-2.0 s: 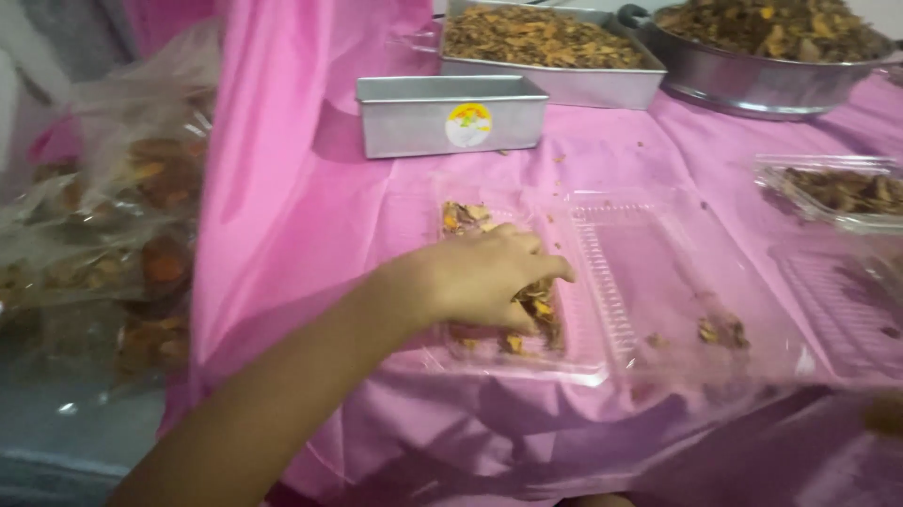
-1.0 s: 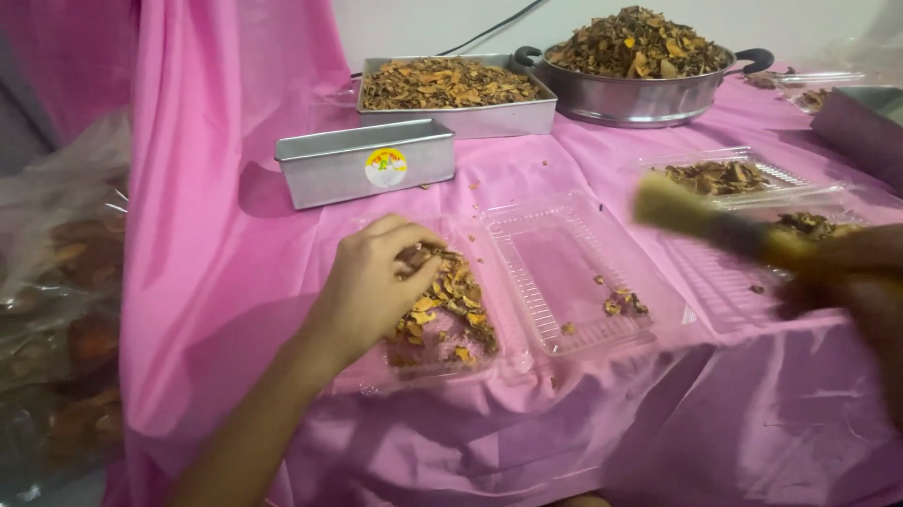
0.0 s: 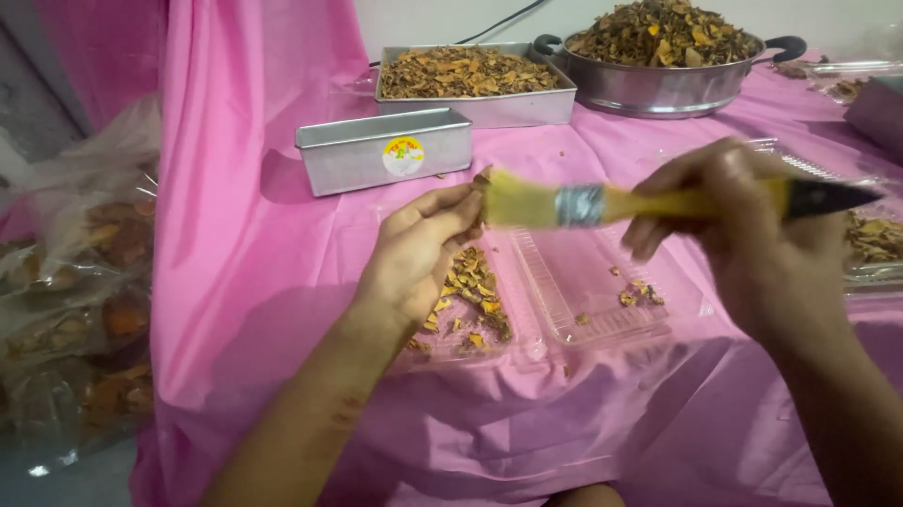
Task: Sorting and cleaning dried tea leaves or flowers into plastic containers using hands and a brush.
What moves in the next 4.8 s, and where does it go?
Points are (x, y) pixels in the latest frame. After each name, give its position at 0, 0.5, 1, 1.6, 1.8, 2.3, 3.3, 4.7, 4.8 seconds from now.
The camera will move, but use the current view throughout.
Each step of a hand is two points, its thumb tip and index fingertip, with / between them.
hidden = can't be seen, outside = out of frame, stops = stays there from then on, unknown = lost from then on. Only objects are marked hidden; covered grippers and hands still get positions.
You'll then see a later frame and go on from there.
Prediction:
yellow-handled paintbrush: (663, 203) (676, 221) (797, 191) (825, 212) (811, 219) (738, 239) (651, 215) (767, 221) (753, 226)
pinch of dried brown-yellow pieces: (480, 193) (492, 196) (591, 195) (578, 237) (578, 237) (578, 237) (578, 237) hidden hidden
pinch of dried brown-yellow pieces: hidden hidden hidden hidden hidden (444, 236) (493, 213) hidden hidden
left hand: (479, 207)/(481, 192) (487, 209)/(496, 195) (604, 182)/(594, 186) (568, 197)/(565, 200) (453, 281)/(455, 255) (447, 258)/(456, 255) (490, 210)/(496, 202) (422, 240)/(440, 229) (427, 244)/(442, 236)
right hand: (720, 155)/(670, 196) (721, 154)/(682, 205) outside/(814, 180) outside/(847, 190) (873, 211)/(830, 201) (791, 190)/(735, 231) (694, 189)/(650, 214) (840, 192)/(781, 214) (818, 193)/(762, 218)

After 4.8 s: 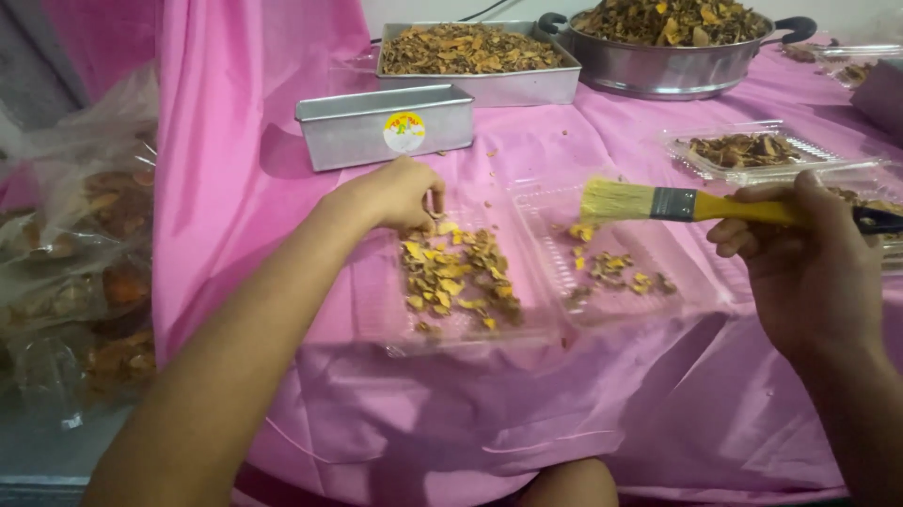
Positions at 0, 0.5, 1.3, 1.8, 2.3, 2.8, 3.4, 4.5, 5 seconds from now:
yellow-handled paintbrush: (736, 210) (733, 226) (721, 234) (652, 214) (715, 187) (721, 199) (800, 187) (610, 223) (620, 209)
pinch of dried brown-yellow pieces: hidden (460, 220) (460, 211) (505, 188) (529, 185) (547, 185) (592, 180) hidden hidden
left hand: (421, 225)/(436, 218) (464, 249)/(461, 224) (467, 216)/(474, 210) (506, 195)/(514, 173) (524, 190)/(532, 175) (548, 183)/(555, 168) (596, 197)/(607, 194) (481, 204)/(482, 195) (492, 193)/(490, 189)
right hand: (800, 178)/(745, 202) (790, 191)/(743, 214) (769, 201)/(721, 224) (693, 189)/(647, 221) (770, 166)/(702, 198) (803, 167)/(721, 196) outside/(821, 180) (640, 210)/(619, 220) (654, 194)/(625, 198)

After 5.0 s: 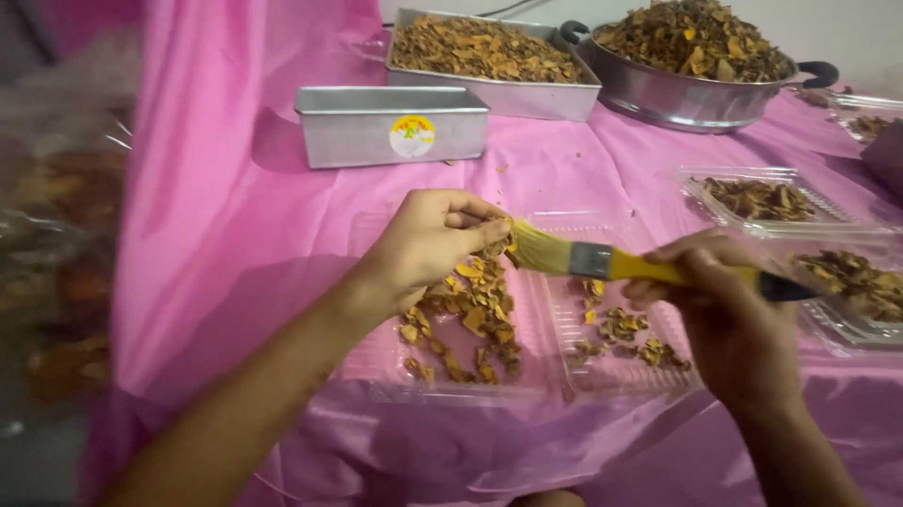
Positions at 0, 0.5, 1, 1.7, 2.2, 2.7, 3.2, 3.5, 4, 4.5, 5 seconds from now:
yellow-handled paintbrush: (652, 270) (662, 275) (692, 265) (846, 291) (759, 304) (667, 286) (642, 293) (689, 274) (803, 280) (843, 302) (793, 306)
pinch of dried brown-yellow pieces: (502, 237) (504, 224) (523, 229) hidden hidden hidden hidden hidden hidden hidden hidden
pinch of dried brown-yellow pieces: hidden hidden hidden hidden hidden (487, 251) (492, 226) (498, 232) (592, 243) hidden hidden
left hand: (508, 228)/(506, 222) (512, 214)/(514, 216) (533, 213)/(531, 216) (513, 283)/(523, 257) (457, 293)/(461, 299) (482, 252)/(490, 245) (487, 231)/(493, 219) (497, 234)/(503, 226) (590, 250)/(605, 234) (446, 322)/(473, 286) (428, 308)/(458, 314)
right hand: (692, 261)/(660, 259) (693, 278)/(665, 270) (722, 257)/(699, 268) (886, 279)/(847, 280) (800, 294)/(758, 289) (695, 288)/(662, 281) (690, 274)/(648, 275) (720, 271)/(682, 286) (827, 303)/(826, 289) (901, 295)/(858, 296) (857, 300)/(812, 294)

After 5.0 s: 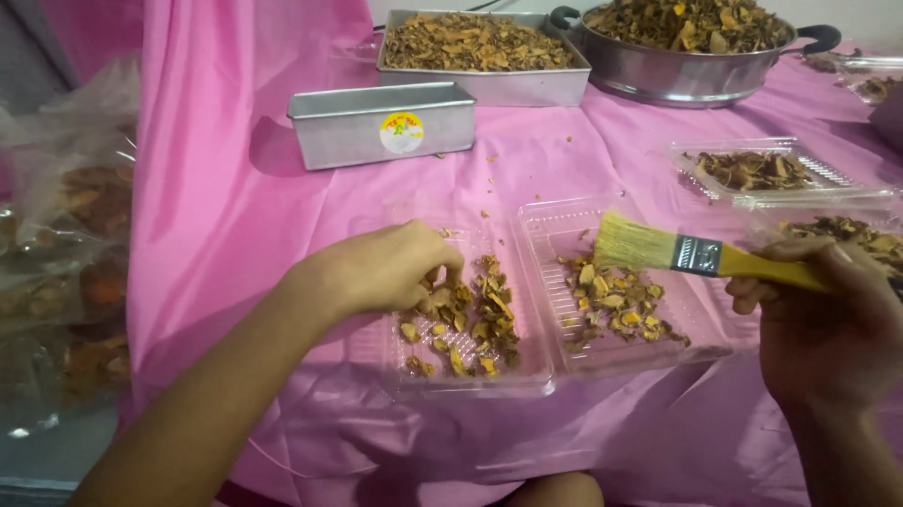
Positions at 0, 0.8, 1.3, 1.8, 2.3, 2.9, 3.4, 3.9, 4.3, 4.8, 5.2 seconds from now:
yellow-handled paintbrush: (762, 268) (645, 263) (702, 255) (776, 212) (740, 256) (715, 270) (692, 268) (592, 250) (601, 250) (755, 249) (801, 277)
pinch of dried brown-yellow pieces: (436, 286) (487, 218) (517, 232) (577, 218) hidden hidden hidden hidden hidden hidden hidden
pinch of dried brown-yellow pieces: hidden hidden hidden hidden hidden (497, 301) (446, 234) (437, 224) (455, 237) (545, 224) hidden
left hand: (414, 291)/(444, 295) (492, 224)/(491, 207) (517, 236)/(519, 218) (586, 219)/(578, 220) (469, 374)/(492, 276) (478, 306)/(477, 308) (470, 258)/(473, 238) (452, 234)/(453, 212) (465, 246)/(472, 225) (557, 253)/(568, 234) (563, 274)/(583, 264)
right hand: (822, 257)/(779, 254) (697, 248)/(656, 252) (750, 252)/(710, 259) (782, 234)/(804, 208) (789, 247)/(757, 247) (771, 263)/(732, 258) (729, 256)/(701, 260) (617, 240)/(590, 246) (637, 234)/(608, 246) (815, 249)/(779, 242) (876, 283)/(818, 272)

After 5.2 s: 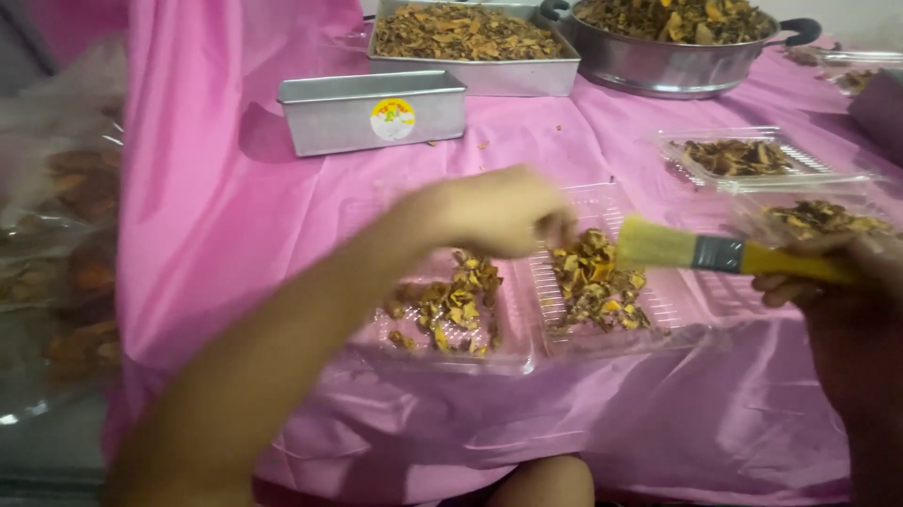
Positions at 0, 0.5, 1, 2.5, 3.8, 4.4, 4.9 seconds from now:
yellow-handled paintbrush: (782, 262) (725, 278) (723, 277) (609, 277) (732, 272) (717, 274) (791, 266)
pinch of dried brown-yellow pieces: hidden hidden (488, 255) (476, 223) hidden hidden hidden
pinch of dried brown-yellow pieces: hidden hidden hidden hidden hidden (486, 287) (613, 241)
left hand: (553, 259)/(573, 250) (511, 335)/(535, 259) (485, 265)/(490, 277) (484, 224)/(492, 236) (478, 353)/(499, 277) (472, 296)/(482, 314) (629, 211)/(629, 226)
right hand: (853, 265)/(798, 257) (713, 300)/(729, 267) (772, 274)/(736, 267) (652, 256)/(626, 271) (725, 289)/(736, 264) (729, 293)/(725, 267) (841, 275)/(810, 274)

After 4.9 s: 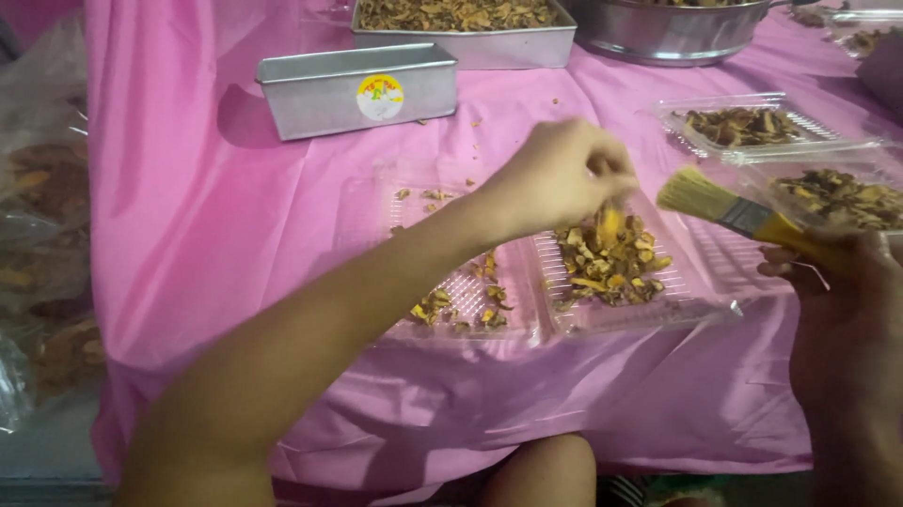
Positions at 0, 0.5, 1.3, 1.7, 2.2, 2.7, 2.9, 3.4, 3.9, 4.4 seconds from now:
yellow-handled paintbrush: (793, 234) (765, 251) (753, 255) (754, 257) (751, 255) (754, 255) (791, 223) (622, 264) (814, 228) (764, 227)
pinch of dried brown-yellow pieces: hidden hidden (488, 291) (492, 288) (497, 294) (497, 264) (474, 234) (463, 203) (590, 180) hidden
left hand: (626, 182)/(626, 197) (407, 322)/(476, 302) (471, 334)/(491, 262) (500, 321)/(498, 269) (506, 331)/(491, 290) (484, 268)/(495, 285) (481, 258)/(493, 247) (457, 224)/(467, 197) (594, 209)/(598, 188) (602, 185)/(607, 180)
right hand: (844, 241)/(812, 242) (813, 277)/(792, 262) (801, 253)/(771, 262) (799, 254)/(766, 269) (797, 255)/(771, 264) (791, 252)/(763, 261) (830, 220)/(790, 233) (684, 252)/(638, 255) (880, 235)/(845, 232) (766, 261)/(768, 247)

